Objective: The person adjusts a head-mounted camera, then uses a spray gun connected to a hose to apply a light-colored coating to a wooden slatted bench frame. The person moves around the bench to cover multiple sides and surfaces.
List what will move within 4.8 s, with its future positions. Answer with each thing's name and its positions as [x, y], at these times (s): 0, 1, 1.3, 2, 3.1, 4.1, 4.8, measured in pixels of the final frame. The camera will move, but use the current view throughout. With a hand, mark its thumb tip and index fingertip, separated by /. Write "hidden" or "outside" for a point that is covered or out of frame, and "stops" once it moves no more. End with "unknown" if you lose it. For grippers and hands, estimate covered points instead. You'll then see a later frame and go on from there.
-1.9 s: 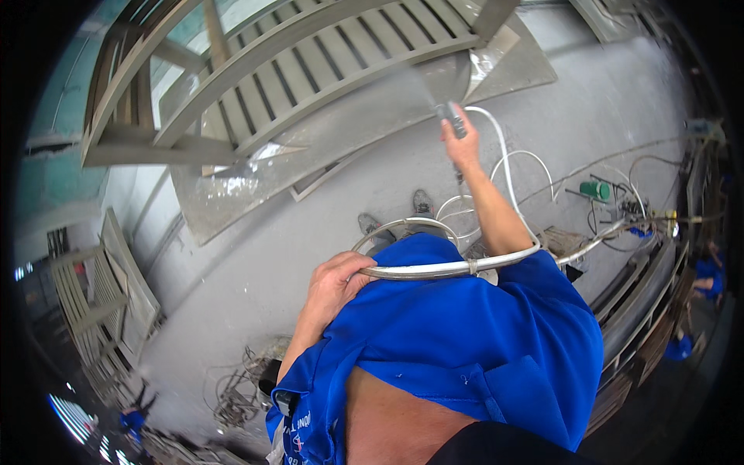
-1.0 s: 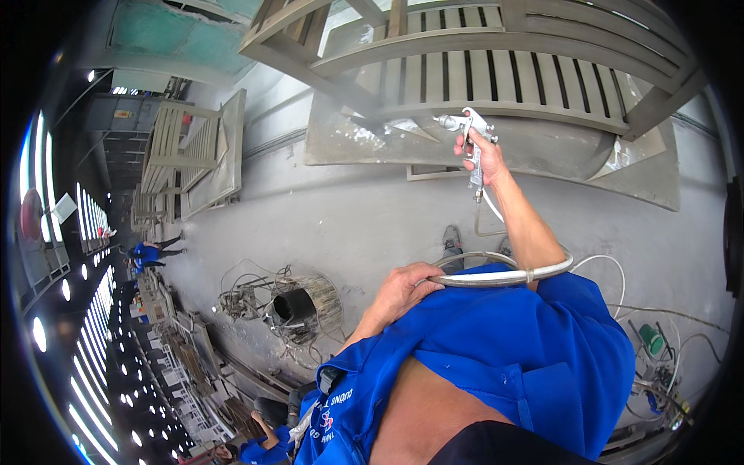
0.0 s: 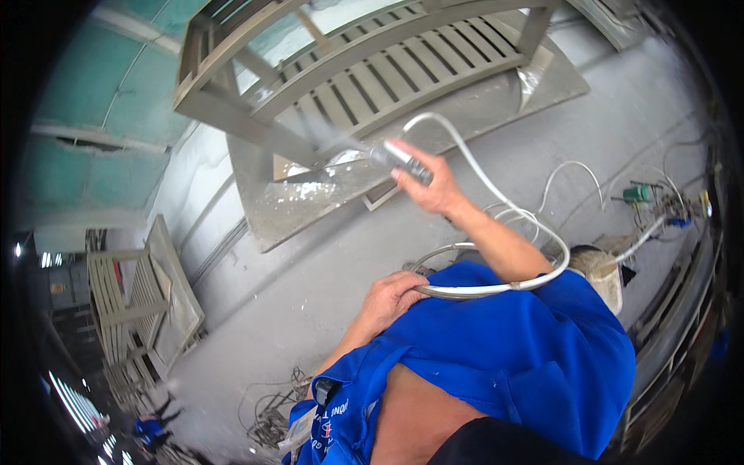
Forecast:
silver spray gun: [403, 162] [432, 94] [329, 109] [483, 47] [364, 31] [388, 73] [407, 74]
white spray hose: [511, 286] [508, 176] [417, 173] [492, 151] [469, 92] [486, 125] [521, 161]
left hand: [424, 294]/[425, 283] [470, 198]/[461, 194] [409, 234]/[402, 233] [439, 206]/[442, 201] [460, 177]/[461, 170] [461, 199]/[462, 192] [463, 203]/[464, 190]
right hand: [401, 177]/[394, 147] [427, 89]/[426, 89] [333, 77]/[330, 80] [488, 39]/[481, 35] [357, 29]/[359, 32] [372, 62]/[371, 59] [398, 71]/[401, 79]

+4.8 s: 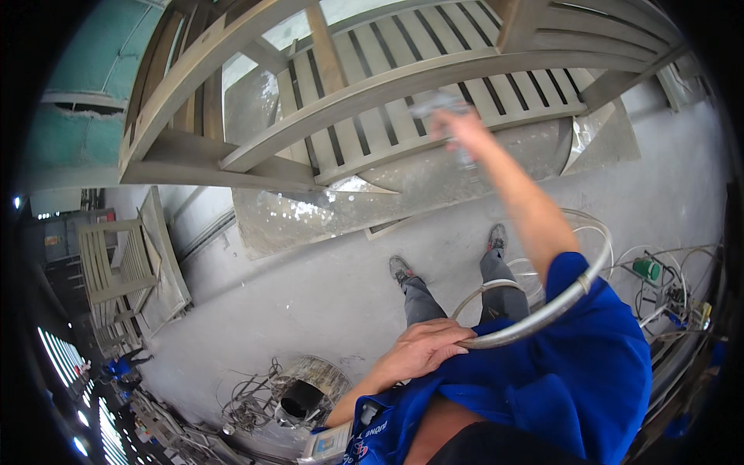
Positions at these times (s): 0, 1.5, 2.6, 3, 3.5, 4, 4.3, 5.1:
silver spray gun: [446, 114] [519, 191] [330, 278] [260, 276] [116, 326] [97, 183] [115, 246] [197, 171]
white spray hose: [546, 314] [457, 387] [343, 384] [279, 384] [162, 346] [135, 290] [130, 285] [159, 258]
left hand: [464, 351]/[471, 333] [352, 377]/[359, 365] [255, 381]/[253, 373] [215, 356]/[213, 351] [180, 300]/[181, 294] [156, 258]/[157, 255] [145, 246]/[146, 244] [144, 215]/[145, 214]
right hand: [436, 110]/[437, 117] [505, 194]/[518, 171] [328, 289]/[323, 265] [266, 294]/[251, 266] [125, 320]/[104, 316] [99, 185]/[90, 174] [117, 238]/[108, 236] [192, 171]/[202, 164]

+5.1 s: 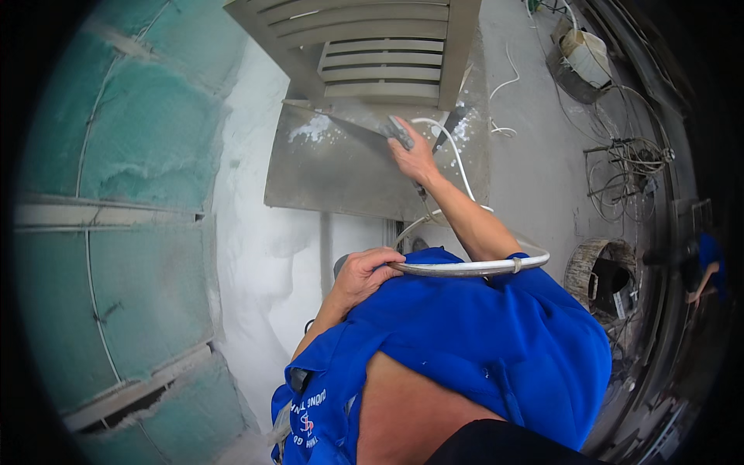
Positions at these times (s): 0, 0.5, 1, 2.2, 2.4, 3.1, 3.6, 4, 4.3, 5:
silver spray gun: [399, 134] [414, 161] [351, 159] [461, 226] [517, 287] [601, 264] [628, 217] [659, 218] [655, 190] [645, 128]
white spray hose: [482, 267] [385, 235] [375, 147] [516, 298] [526, 351] [612, 284] [629, 222] [662, 244] [657, 216] [649, 150]
left hand: [397, 272]/[401, 259] [327, 217]/[336, 209] [325, 210]/[333, 205] [410, 262]/[422, 258] [453, 290]/[464, 289] [526, 284]/[534, 282] [566, 250]/[569, 245] [592, 245]/[595, 240] [594, 218]/[597, 213] [593, 171]/[592, 167]
right hand: [393, 141]/[398, 118] [405, 171]/[417, 152] [344, 170]/[354, 150] [452, 233]/[468, 207] [504, 288]/[525, 274] [594, 265]/[605, 256] [627, 220]/[629, 207] [657, 219]/[658, 209] [652, 193]/[653, 181] [644, 135]/[638, 118]

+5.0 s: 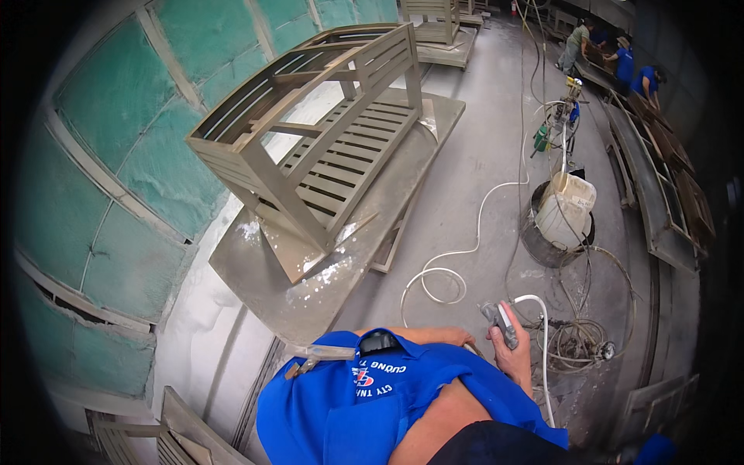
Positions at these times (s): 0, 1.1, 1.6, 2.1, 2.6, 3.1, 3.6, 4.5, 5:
silver spray gun: [503, 323] [467, 155] [442, 123] [443, 122] [423, 123] hidden hidden [322, 171] [313, 160]
white spray hose: [544, 349] [488, 235] [460, 179] [467, 174] [455, 169] [432, 133] [441, 141] [413, 166] [414, 143]
left hand: [456, 356]/[462, 350] [422, 236]/[426, 233] [423, 195]/[420, 203] [433, 186]/[429, 194] [435, 193]/[427, 198] [433, 154]/[426, 163] [434, 155]/[429, 160] [426, 188]/[419, 197] [434, 176]/[424, 184]
right hand: [492, 333]/[499, 306] [461, 150]/[467, 145] [438, 120]/[439, 122] [438, 118]/[440, 121] [421, 119]/[419, 123] [397, 99]/[391, 99] [375, 129]/[372, 133] [316, 173]/[315, 178] [311, 161]/[305, 158]

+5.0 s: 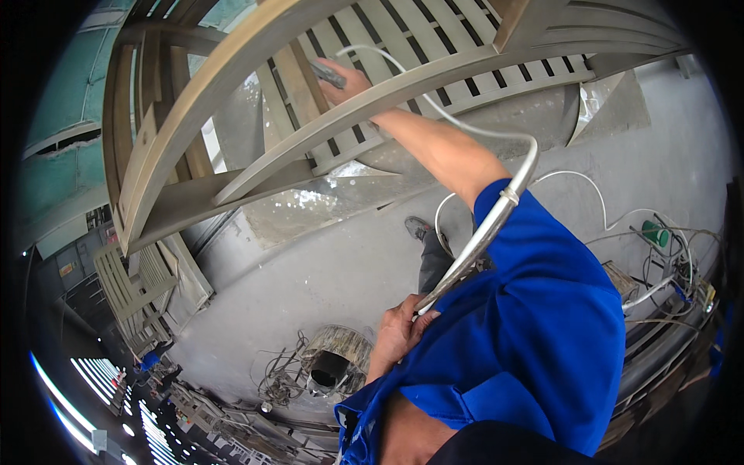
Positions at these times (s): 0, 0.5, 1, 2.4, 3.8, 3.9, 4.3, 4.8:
silver spray gun: [328, 74] [475, 1] [424, 45] [432, 205] [420, 359] [424, 367] [434, 330] [444, 239]
white spray hose: [494, 221] [536, 227] [541, 253] [466, 326] [369, 403] [363, 409] [388, 406] [473, 387]
left hand: [437, 312]/[424, 298] [458, 314]/[449, 297] [451, 317]/[445, 300] [414, 330]/[418, 317] [337, 370]/[338, 370] [327, 376]/[327, 375] [335, 376]/[335, 373] [410, 376]/[409, 368]
right hand: [318, 84]/[318, 60] outside [421, 54]/[423, 44] [422, 216]/[425, 183] [417, 364]/[415, 350] [422, 374]/[420, 354] [432, 336]/[424, 313] [438, 237]/[417, 227]

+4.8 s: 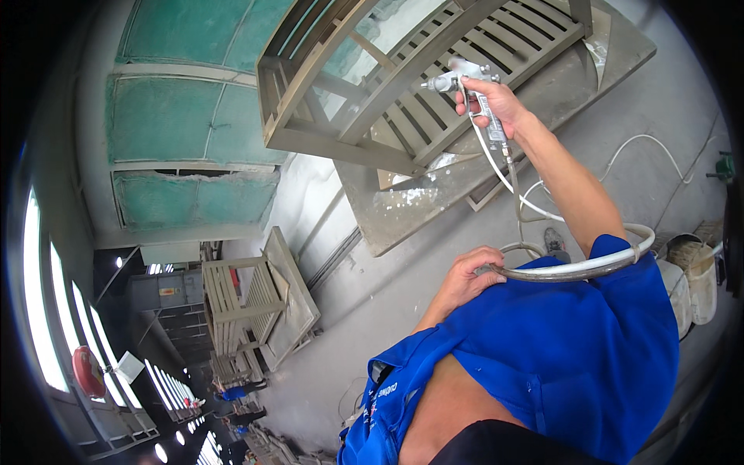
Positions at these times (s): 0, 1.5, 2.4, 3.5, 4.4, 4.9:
silver spray gun: [472, 87] [520, 210] [568, 142] [572, 89] [515, 318] [453, 343]
white spray hose: [575, 270] [492, 351] [512, 360] [583, 293] [580, 357] [500, 310]
left hand: [505, 282]/[501, 265] [433, 311]/[435, 302] [440, 308]/[441, 296] [482, 272]/[483, 259] [418, 322]/[420, 325] [422, 345]/[420, 349]
right hand: [463, 80]/[454, 86] [511, 207]/[514, 204] [566, 156]/[561, 120] [584, 105]/[561, 79] [515, 323]/[510, 299] [456, 351]/[441, 333]

